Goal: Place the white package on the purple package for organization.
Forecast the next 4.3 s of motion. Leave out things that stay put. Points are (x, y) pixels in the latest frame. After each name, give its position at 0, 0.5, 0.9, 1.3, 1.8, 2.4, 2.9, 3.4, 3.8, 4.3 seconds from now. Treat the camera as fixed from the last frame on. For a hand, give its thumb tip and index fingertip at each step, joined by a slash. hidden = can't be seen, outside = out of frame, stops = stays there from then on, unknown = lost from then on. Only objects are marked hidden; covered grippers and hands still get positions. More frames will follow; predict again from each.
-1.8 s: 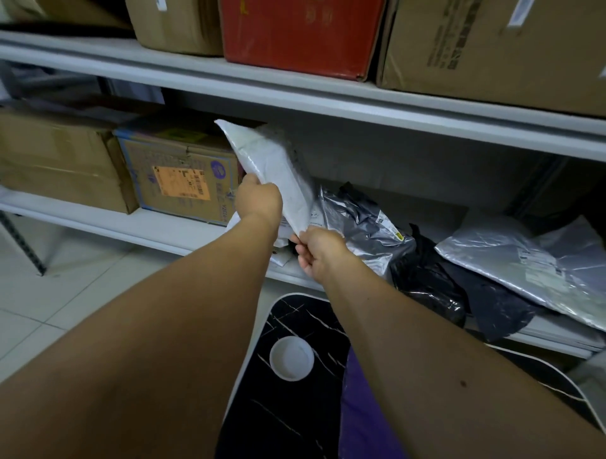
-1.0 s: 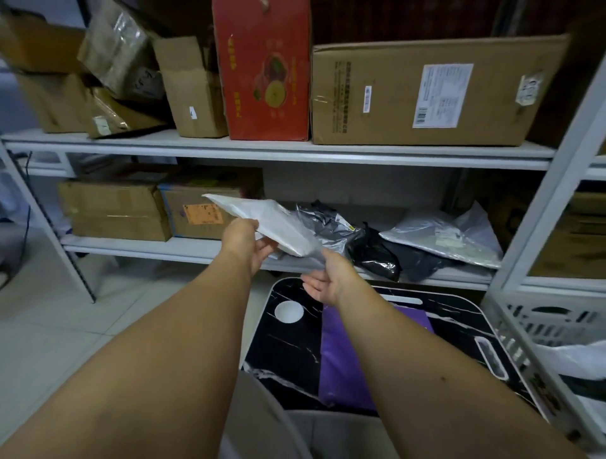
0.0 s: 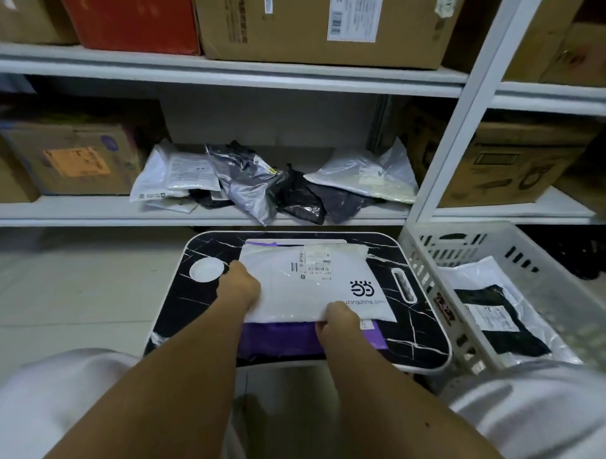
white mailer with printed logo: (311, 282) (310, 283) (311, 288) (311, 291) (310, 293) (310, 290) (307, 291) (309, 294) (312, 296) (312, 299)
left hand: (246, 281)/(239, 271) (303, 267)/(291, 242) (312, 284)/(302, 259) (312, 288)/(302, 263) (310, 288)/(298, 268) (300, 277)/(294, 261) (307, 278)/(299, 258) (297, 283)/(264, 270) (312, 303)/(293, 282) (304, 303)/(277, 285)
right hand: (329, 311)/(327, 313) (322, 259)/(331, 239) (315, 275)/(318, 255) (314, 281)/(319, 260) (314, 283)/(316, 266) (312, 271)/(316, 263) (307, 275)/(305, 258) (318, 272)/(341, 255) (315, 295)/(337, 276) (326, 296)/(340, 277)

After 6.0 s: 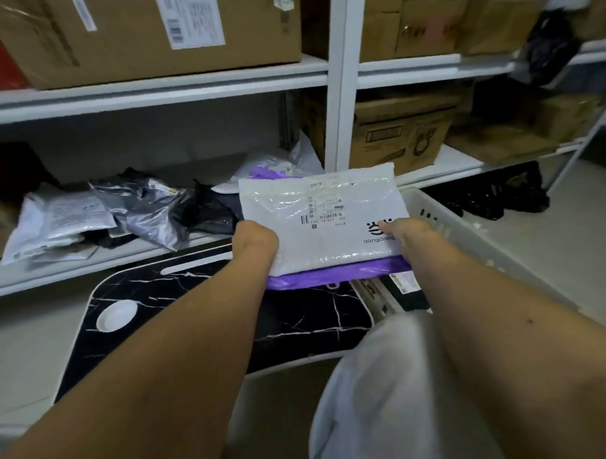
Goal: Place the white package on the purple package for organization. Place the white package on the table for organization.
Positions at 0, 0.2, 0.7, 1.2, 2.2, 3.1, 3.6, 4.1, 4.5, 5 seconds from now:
white mailer with printed logo: (324, 220) (379, 222) (440, 256) (455, 292) (427, 300) (429, 274) stops
purple mailer: (331, 274) (376, 277) (405, 301) (409, 326) (407, 354) (451, 262) stops
left hand: (259, 238)/(249, 234) (317, 220)/(299, 209) (390, 232)/(384, 218) (406, 263)/(413, 253) (401, 306)/(419, 306) (359, 246)/(374, 228) (222, 245)/(231, 224) (181, 248)/(181, 245) (225, 217)/(229, 202) (229, 216)/(232, 201)
right hand: (372, 223)/(381, 227) (427, 238)/(434, 246) (465, 294)/(464, 304) (459, 319)/(468, 326) (422, 307)/(458, 310) (383, 231)/(404, 241) (264, 220)/(283, 230) (229, 219)/(236, 213) (253, 199)/(255, 193) (259, 186)/(258, 162)

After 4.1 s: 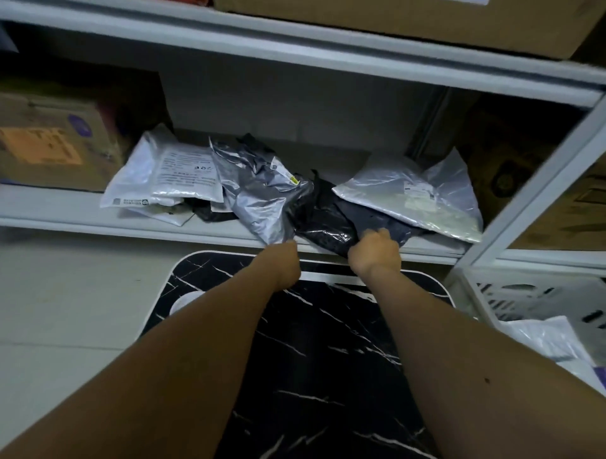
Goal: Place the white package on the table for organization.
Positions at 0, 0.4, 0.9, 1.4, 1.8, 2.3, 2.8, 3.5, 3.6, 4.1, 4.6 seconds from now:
large glossy white mailer: (417, 194) (414, 194) (426, 183) (480, 180) (598, 390) outside (346, 423) (346, 380) (347, 378) (352, 378) (349, 359)
left hand: (291, 260)/(289, 253) (348, 234)/(354, 216) (355, 236)/(361, 217) (388, 212)/(384, 192) (417, 273)/(409, 254) unknown
right hand: (360, 245)/(365, 237) (386, 223)/(387, 214) (406, 212)/(414, 181) (456, 207)/(472, 155) (463, 360)/(487, 287) (253, 444)/(285, 358) (268, 383)/(269, 346) (327, 399)/(342, 357) (327, 399)/(342, 358) (422, 381)/(430, 362) (455, 389)/(456, 382)

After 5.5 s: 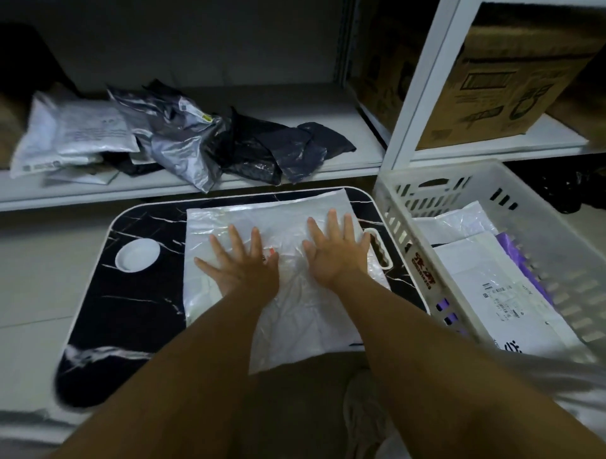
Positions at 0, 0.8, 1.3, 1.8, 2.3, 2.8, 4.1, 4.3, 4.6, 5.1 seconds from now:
left hand: (274, 249)/(253, 223) (282, 253)/(261, 231) (264, 267)/(248, 245) (293, 304)/(263, 271) (285, 305)/(256, 275) (270, 258)/(249, 232) (281, 245)/(255, 220) (273, 256)/(245, 226) (256, 263)/(235, 237) (275, 327)/(249, 267)
right hand: (307, 237)/(312, 213) (285, 253)/(299, 227) (317, 251)/(324, 227) (296, 299)/(314, 270) (296, 297)/(316, 272) (280, 260)/(289, 231) (292, 235)/(313, 210) (303, 238)/(311, 210) (285, 259)/(303, 232) (287, 294)/(308, 263)

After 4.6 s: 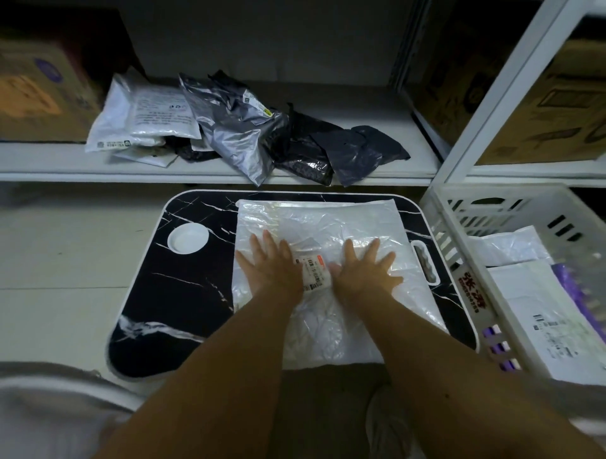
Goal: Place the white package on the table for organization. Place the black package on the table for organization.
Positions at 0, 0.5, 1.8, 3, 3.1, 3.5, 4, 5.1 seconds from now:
large glossy white mailer: (327, 279) (328, 279) (316, 243) stops
matte black mailer: (358, 151) (358, 151) (358, 151) (345, 170) (337, 212) (329, 290) (329, 290) (311, 289)
left hand: (302, 262)/(283, 233) (316, 328)/(295, 265) (287, 187)/(286, 173) (291, 184)/(285, 116) (282, 195)/(299, 135) (290, 279)/(300, 262) (271, 256)/(273, 238) (318, 279)/(296, 279)
right hand: (331, 261)/(349, 236) (330, 296)/(353, 268) (332, 181)/(332, 168) (393, 166)/(383, 123) (378, 202)/(365, 181) (332, 313)/(341, 320) (306, 295)/(297, 302) (329, 275)/(333, 267)

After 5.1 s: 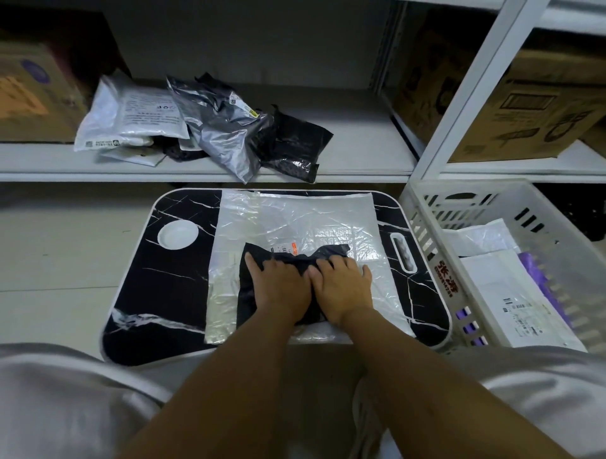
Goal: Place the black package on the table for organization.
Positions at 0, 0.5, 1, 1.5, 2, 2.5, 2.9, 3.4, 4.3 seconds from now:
matte black mailer: (298, 281) (305, 291) (304, 280) (292, 272) (291, 276) (292, 276) (292, 276) (287, 272) (283, 277)
left hand: (304, 269)/(283, 270) (272, 246)/(270, 233) (265, 238)/(264, 229) (319, 272)/(311, 238) (307, 269)/(296, 248) (304, 282)/(298, 253) (297, 288)/(287, 261) (300, 260)/(289, 234) (254, 208)/(254, 200)
right hand: (314, 265)/(318, 258) (343, 242)/(341, 246) (366, 237)/(366, 242) (315, 253)/(318, 238) (311, 261)/(315, 250) (307, 280)/(315, 252) (304, 285)/(315, 258) (311, 257)/(325, 231) (294, 210)/(298, 204)

